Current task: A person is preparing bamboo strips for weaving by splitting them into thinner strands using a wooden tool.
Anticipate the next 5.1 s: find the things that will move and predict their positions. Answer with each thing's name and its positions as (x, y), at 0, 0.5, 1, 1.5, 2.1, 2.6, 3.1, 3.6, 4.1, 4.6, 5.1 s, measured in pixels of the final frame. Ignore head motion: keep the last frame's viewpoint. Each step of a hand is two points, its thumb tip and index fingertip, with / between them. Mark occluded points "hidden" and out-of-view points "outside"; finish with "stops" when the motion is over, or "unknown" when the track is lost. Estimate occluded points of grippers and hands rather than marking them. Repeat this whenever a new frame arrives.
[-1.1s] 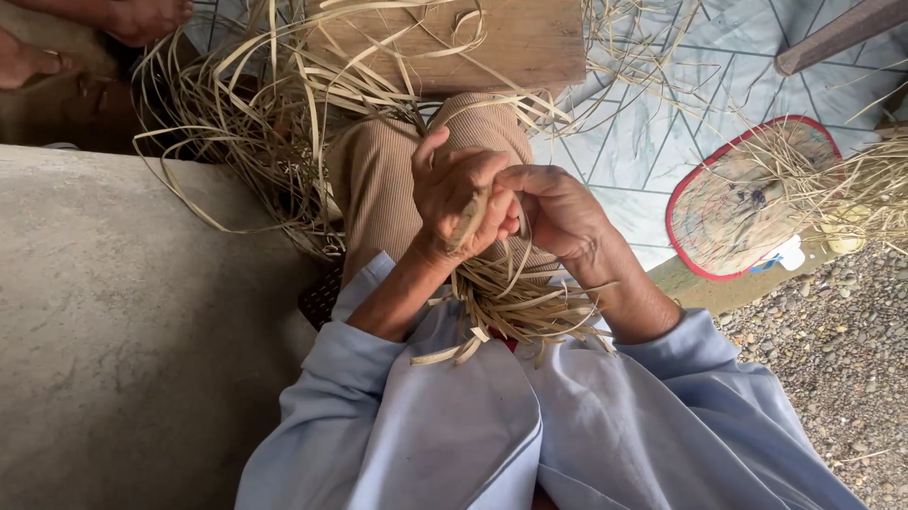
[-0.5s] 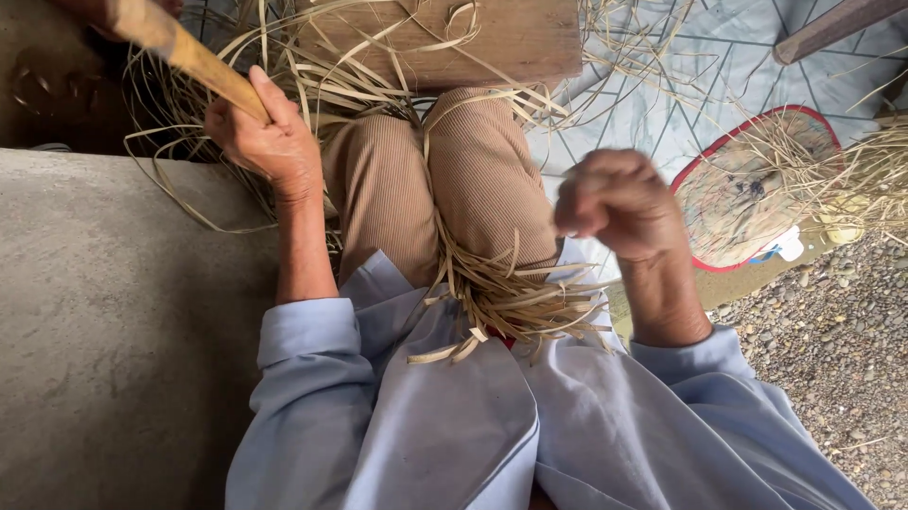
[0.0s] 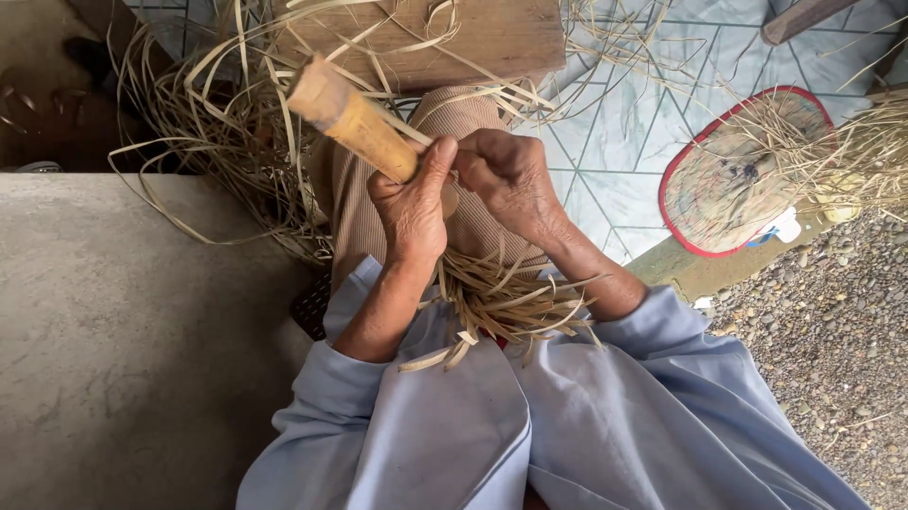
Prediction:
flat bamboo scraping tool: (369, 133) (164, 165) (251, 106) (153, 77) (385, 234) (237, 33) (365, 143) (105, 148) (344, 108) (331, 126) (82, 211)
thin pale bamboo strip: (409, 132) (332, 133) (342, 106) (339, 123) (467, 190) (354, 157) (397, 162) (417, 165) (432, 168) (622, 122) (270, 147)
left hand: (446, 138)/(443, 147) (261, 120)/(226, 138) (339, 126)/(326, 129) (235, 66)/(242, 80) (443, 158)/(446, 172) (257, 63)/(269, 64) (427, 188)/(427, 178) (128, 123)/(150, 133) (373, 117)/(376, 155) (382, 148)/(385, 141) (11, 172)/(12, 162)
right hand: (462, 158)/(452, 164) (511, 110)/(503, 111) (480, 131)/(472, 135) (484, 169)/(481, 174) (458, 165)/(459, 187) (481, 224)/(495, 248) (465, 154)/(410, 162) (535, 145)/(543, 157) (553, 184)/(538, 170) (668, 85)/(652, 122) (533, 149)/(526, 144)

